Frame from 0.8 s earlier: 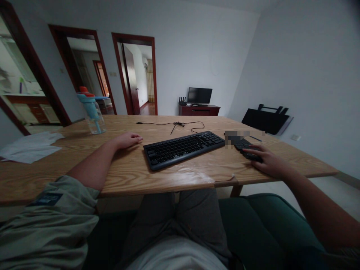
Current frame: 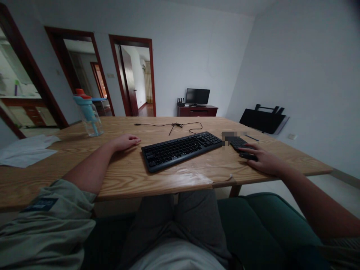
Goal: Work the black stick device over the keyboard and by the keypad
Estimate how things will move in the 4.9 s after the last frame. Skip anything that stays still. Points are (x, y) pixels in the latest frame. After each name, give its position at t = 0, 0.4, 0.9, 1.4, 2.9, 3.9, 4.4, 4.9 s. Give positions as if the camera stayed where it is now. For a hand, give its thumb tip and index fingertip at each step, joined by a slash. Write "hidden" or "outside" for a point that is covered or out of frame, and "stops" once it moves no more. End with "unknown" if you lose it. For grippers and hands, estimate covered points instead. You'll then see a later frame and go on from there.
black stick device: (249, 156) (253, 156) (257, 154) (253, 155) (256, 137) (167, 139) stops
left hand: (141, 142)/(139, 144) (141, 142)/(140, 144) (141, 142)/(140, 144) (141, 143)/(140, 144) (143, 144)/(141, 145) (149, 158)/(147, 157) (149, 160)/(146, 158) (151, 158)/(149, 156)
right hand: (244, 160)/(238, 150) (250, 160)/(246, 153) (252, 157)/(248, 152) (248, 158)/(245, 154) (237, 138)/(232, 138) (157, 147)/(156, 148) (155, 149)/(157, 150) (155, 146)/(160, 148)

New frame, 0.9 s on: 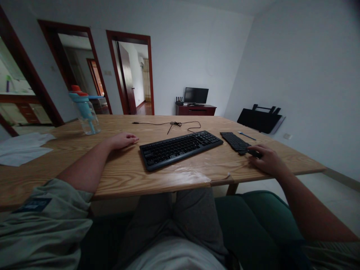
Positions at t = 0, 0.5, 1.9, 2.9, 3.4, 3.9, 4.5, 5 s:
black stick device: (255, 153) (251, 154) (254, 136) (165, 138) (165, 137) (166, 135) (164, 138) (154, 136)
left hand: (139, 141)/(138, 143) (139, 142)/(138, 143) (141, 142)/(139, 144) (147, 157)/(145, 156) (147, 159)/(144, 157) (149, 157)/(147, 155) stops
right hand: (249, 156)/(246, 151) (245, 157)/(242, 153) (235, 137)/(231, 137) (155, 146)/(155, 147) (153, 148)/(155, 149) (153, 145)/(158, 147) (153, 150)/(156, 151) (144, 145)/(147, 145)

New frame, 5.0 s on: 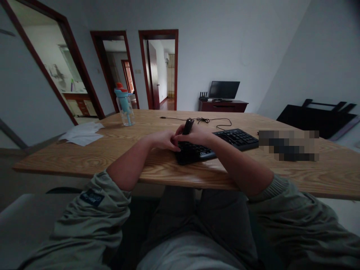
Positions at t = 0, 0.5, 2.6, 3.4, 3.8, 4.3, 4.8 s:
black stick device: (187, 130) (188, 130) (180, 125) (187, 123) (201, 118) (223, 117) (217, 139)
left hand: (179, 152)/(176, 150) (173, 140)/(173, 142) unknown
right hand: (177, 138)/(179, 138) (177, 128)/(179, 134) (174, 126)/(175, 133) (179, 125)/(180, 129) (191, 120)/(194, 125) (214, 109)/(210, 117) (209, 144)/(213, 145)

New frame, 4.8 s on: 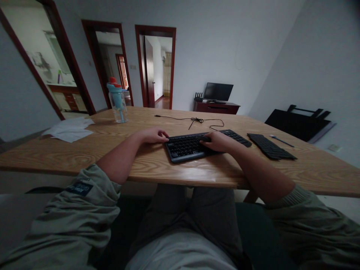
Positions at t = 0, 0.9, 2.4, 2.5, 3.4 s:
black stick device: (209, 139) (205, 139) (309, 155) (307, 155) (295, 157)
right hand: (201, 143)/(206, 145) (205, 145)/(201, 140) (299, 159)/(293, 154) unknown

